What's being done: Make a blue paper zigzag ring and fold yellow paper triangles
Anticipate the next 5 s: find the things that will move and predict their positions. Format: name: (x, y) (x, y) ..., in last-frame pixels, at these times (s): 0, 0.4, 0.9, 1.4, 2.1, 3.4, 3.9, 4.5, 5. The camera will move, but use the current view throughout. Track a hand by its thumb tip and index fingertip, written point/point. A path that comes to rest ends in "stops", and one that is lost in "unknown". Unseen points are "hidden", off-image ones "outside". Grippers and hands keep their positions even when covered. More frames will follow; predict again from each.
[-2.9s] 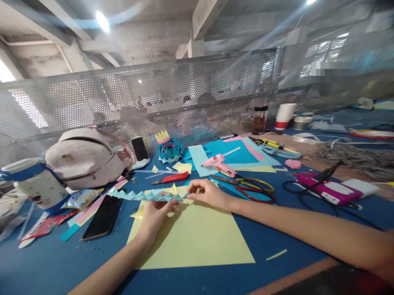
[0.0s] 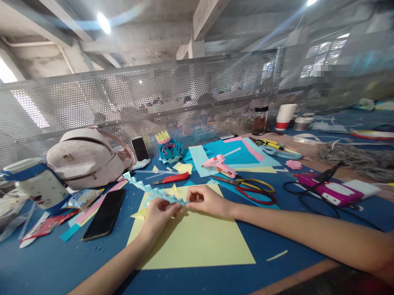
light blue paper zigzag strip: (154, 192) (154, 191) (155, 189) (155, 187) (149, 194) (144, 199) (144, 198) (144, 204) (144, 204)
pink hot glue gun: (218, 164) (218, 164) (218, 164) (218, 164) (218, 164) (216, 162) (201, 177) stops
small folded blue paper piece: (185, 203) (185, 204) (185, 205) (184, 204) (186, 197) (193, 196) stops
left hand: (185, 203)/(178, 212) (185, 201)/(177, 212) (186, 202)/(173, 208) (184, 203)/(178, 209) (178, 194)/(181, 204) (176, 194)/(172, 198) (172, 193)/(168, 194) stops
right hand: (186, 207)/(191, 205) (185, 207)/(190, 206) (185, 207)/(190, 206) (184, 207)/(187, 206) (186, 198)/(187, 198) (214, 169)/(222, 170) (201, 187)/(205, 193) (203, 184)/(212, 192) (202, 184)/(215, 193)

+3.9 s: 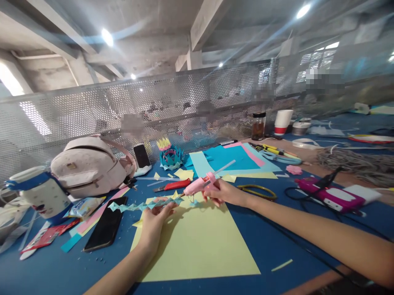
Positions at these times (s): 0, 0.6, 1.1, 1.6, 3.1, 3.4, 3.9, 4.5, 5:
light blue paper zigzag strip: (147, 206) (146, 212) (146, 212) (145, 212) (143, 214) (143, 213) (144, 211) stops
pink hot glue gun: (202, 184) (204, 185) (204, 185) (204, 183) (211, 171) (213, 169) (217, 171) stops
right hand: (203, 194)/(206, 200) (205, 191)/(213, 199) (203, 191)/(216, 200) (204, 189)/(216, 197) (210, 174)/(206, 172) (213, 172)/(211, 173) (227, 178)/(231, 175) (193, 209)/(193, 208) (190, 202)/(196, 199)

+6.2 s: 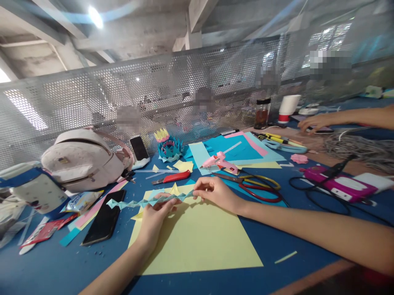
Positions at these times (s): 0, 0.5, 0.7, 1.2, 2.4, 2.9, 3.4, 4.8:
light blue paper zigzag strip: (148, 202) (152, 198) (152, 197) (155, 195) stops
small folded blue paper piece: (190, 193) (190, 195) (190, 198) (189, 201) (187, 204) stops
left hand: (176, 197)/(174, 199) (178, 197)/(178, 203) (179, 198)/(177, 208) (178, 197)/(177, 210) (183, 199)/(177, 209) (182, 198)/(177, 211) (181, 199)/(176, 210) (185, 202)/(180, 213)
right hand: (190, 193)/(194, 194) (192, 194)/(196, 196) (191, 198)/(197, 200) (190, 200)/(197, 203) (188, 204)/(196, 205) (188, 205)/(196, 205) (188, 205)/(196, 206) (187, 206)/(188, 203)

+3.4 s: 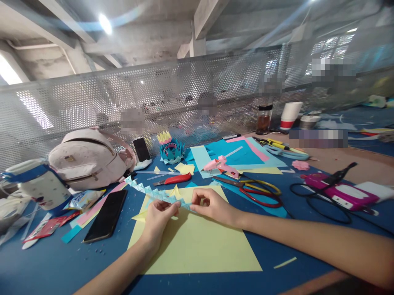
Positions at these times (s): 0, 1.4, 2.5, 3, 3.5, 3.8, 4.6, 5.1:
left hand: (182, 200)/(177, 211) (186, 203)/(180, 214) (190, 206)/(182, 218) (189, 205)/(182, 209) (190, 205)/(183, 211) (189, 206)/(182, 211) (191, 208)/(183, 219) (194, 210)/(184, 219)
right hand: (189, 207)/(197, 208) (188, 207)/(189, 204) (189, 209)/(191, 208) (191, 207)/(191, 207) (191, 209)/(196, 209) (189, 211)/(192, 209) (190, 213)/(194, 212) (191, 215)/(196, 214)

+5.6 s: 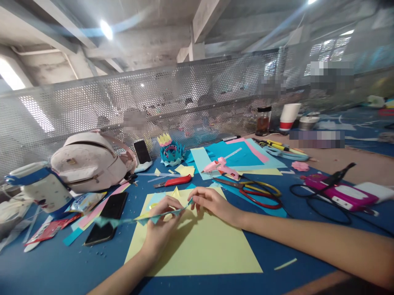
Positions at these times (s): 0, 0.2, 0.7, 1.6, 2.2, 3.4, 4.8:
light blue paper zigzag strip: (147, 217) (148, 229) (151, 241) (152, 249) (150, 227) (159, 198) (143, 203)
left hand: (184, 208)/(182, 213) (185, 214)/(185, 216) (191, 222)/(193, 224) (195, 225)/(196, 226) (190, 216)/(192, 220) (191, 212)/(182, 216) (184, 201)/(180, 203)
right hand: (190, 197)/(189, 203) (193, 194)/(192, 207) (191, 214)/(199, 223) (191, 218)/(202, 225) (190, 210)/(198, 223) (190, 215)/(201, 223) unknown

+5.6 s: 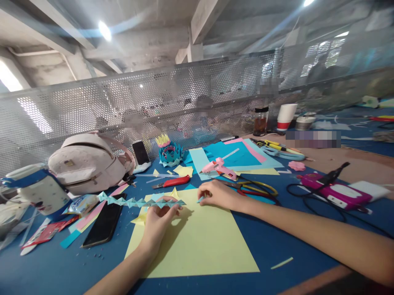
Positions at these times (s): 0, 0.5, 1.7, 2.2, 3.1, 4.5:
light blue paper zigzag strip: (141, 202) (149, 205) (156, 196) (148, 203) (144, 200) (140, 205)
pink hot glue gun: (217, 167) (217, 167) (217, 167) (217, 167) (217, 167) (203, 183)
small folded blue paper piece: (201, 199) (191, 207) (195, 217) (192, 210) (197, 198) (197, 198)
left hand: (181, 201)/(177, 203) (186, 208)/(182, 208) (189, 213)/(184, 213) (186, 206)/(182, 210) (177, 201)/(175, 206) (176, 201)/(174, 212)
right hand: (199, 203)/(199, 201) (193, 206)/(190, 207) (189, 213)/(191, 214) (191, 207)/(191, 209) (230, 150)/(232, 153) (207, 191)/(212, 199)

